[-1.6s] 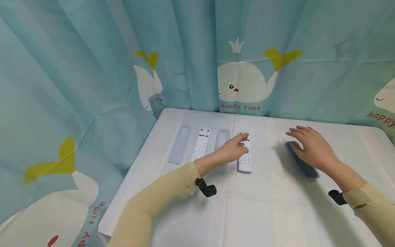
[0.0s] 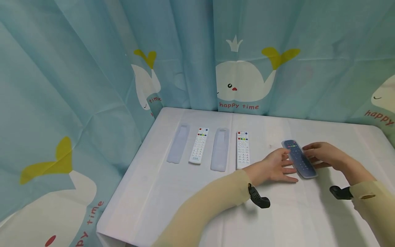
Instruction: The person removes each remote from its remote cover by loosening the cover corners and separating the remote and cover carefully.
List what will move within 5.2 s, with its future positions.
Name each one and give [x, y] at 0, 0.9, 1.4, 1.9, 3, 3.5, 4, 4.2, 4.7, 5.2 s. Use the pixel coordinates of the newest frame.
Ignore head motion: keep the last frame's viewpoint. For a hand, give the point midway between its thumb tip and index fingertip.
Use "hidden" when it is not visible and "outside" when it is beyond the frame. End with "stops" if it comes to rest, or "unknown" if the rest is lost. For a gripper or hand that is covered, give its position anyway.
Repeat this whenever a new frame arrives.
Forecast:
black remote control: [299, 159] [286, 152] [279, 147] [276, 144] [276, 144] [277, 152] [278, 160] [278, 162] [276, 165] [273, 162]
wide translucent remote cover: [299, 159] [286, 152] [279, 147] [276, 144] [276, 144] [277, 152] [278, 160] [278, 162] [276, 165] [273, 162]
left hand: [291, 155] [284, 150] [275, 144] [272, 142] [271, 143] [272, 150] [273, 160] [274, 162] [273, 161] [270, 152]
right hand: [306, 152] [292, 149] [284, 145] [280, 143] [280, 145] [278, 152] [285, 152] [284, 155] [279, 156] [278, 154]

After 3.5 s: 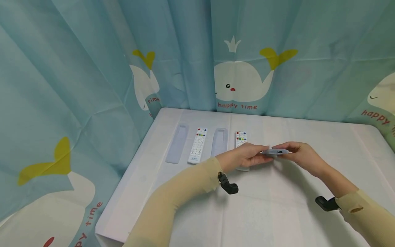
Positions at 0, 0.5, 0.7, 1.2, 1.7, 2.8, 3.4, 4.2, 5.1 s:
black remote control: [275, 152] [276, 160] [277, 161] [275, 164] [272, 161] [273, 154] stops
wide translucent remote cover: [275, 152] [276, 160] [277, 161] [275, 164] [272, 161] [272, 155] stops
left hand: [270, 150] [272, 160] [272, 161] [272, 160] [268, 152] [272, 148] [274, 148] [274, 146] [277, 147]
right hand: [276, 151] [283, 152] [282, 154] [277, 156] [276, 153] [280, 147] [282, 138] [284, 135] [280, 136]

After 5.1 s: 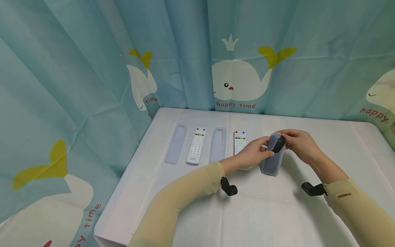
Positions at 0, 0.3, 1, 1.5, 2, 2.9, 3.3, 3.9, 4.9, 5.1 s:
black remote control: [274, 154] [274, 154] [274, 155] [275, 154] [273, 154] [270, 149] [268, 148] [272, 146] [273, 139] [272, 140]
wide translucent remote cover: [273, 156] [273, 156] [273, 158] [273, 158] [272, 157] [267, 154] [266, 154] [269, 151] [273, 143] [274, 145]
left hand: [276, 146] [277, 147] [277, 151] [277, 151] [272, 145] [267, 144] [272, 148] [271, 143] [272, 147] [272, 149]
right hand: [278, 135] [276, 136] [276, 143] [281, 134] [277, 138] [277, 131] [275, 130] [279, 128] stops

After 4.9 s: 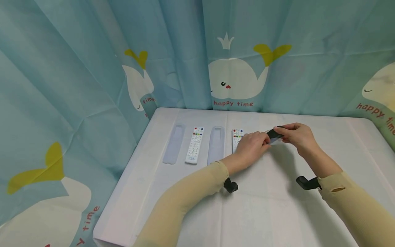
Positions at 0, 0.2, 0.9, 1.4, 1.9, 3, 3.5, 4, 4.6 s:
wide translucent remote cover: [271, 141] [272, 143] [265, 147] [267, 151] [268, 152] [270, 150] [269, 151] [271, 145] [267, 147]
left hand: [270, 145] [270, 147] [265, 139] [264, 139] [262, 145] [274, 149] [274, 152] [269, 150] [268, 153]

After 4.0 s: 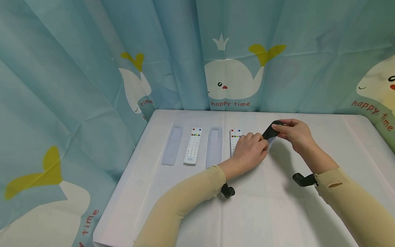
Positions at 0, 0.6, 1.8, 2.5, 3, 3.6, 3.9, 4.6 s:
wide translucent remote cover: [268, 144] [265, 146] [264, 148] [264, 151] [266, 155] [264, 163] stops
left hand: [267, 149] [265, 152] [256, 146] [265, 149] [266, 158] [266, 158] [264, 159] [265, 163]
right hand: [275, 123] [275, 120] [281, 116] [275, 118] [279, 118] [276, 123] stops

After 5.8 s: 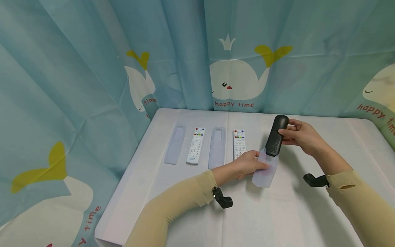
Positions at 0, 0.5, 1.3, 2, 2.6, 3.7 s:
black remote control: [277, 136] [285, 131] [290, 133] [289, 141] [287, 151] [288, 153]
wide translucent remote cover: [266, 168] [266, 173] [265, 170] [263, 168] [264, 167] [264, 156]
left hand: [268, 165] [268, 170] [267, 166] [265, 165] [266, 163] [263, 150]
right hand: [283, 126] [289, 122] [293, 129] [294, 144] [295, 154] [303, 155]

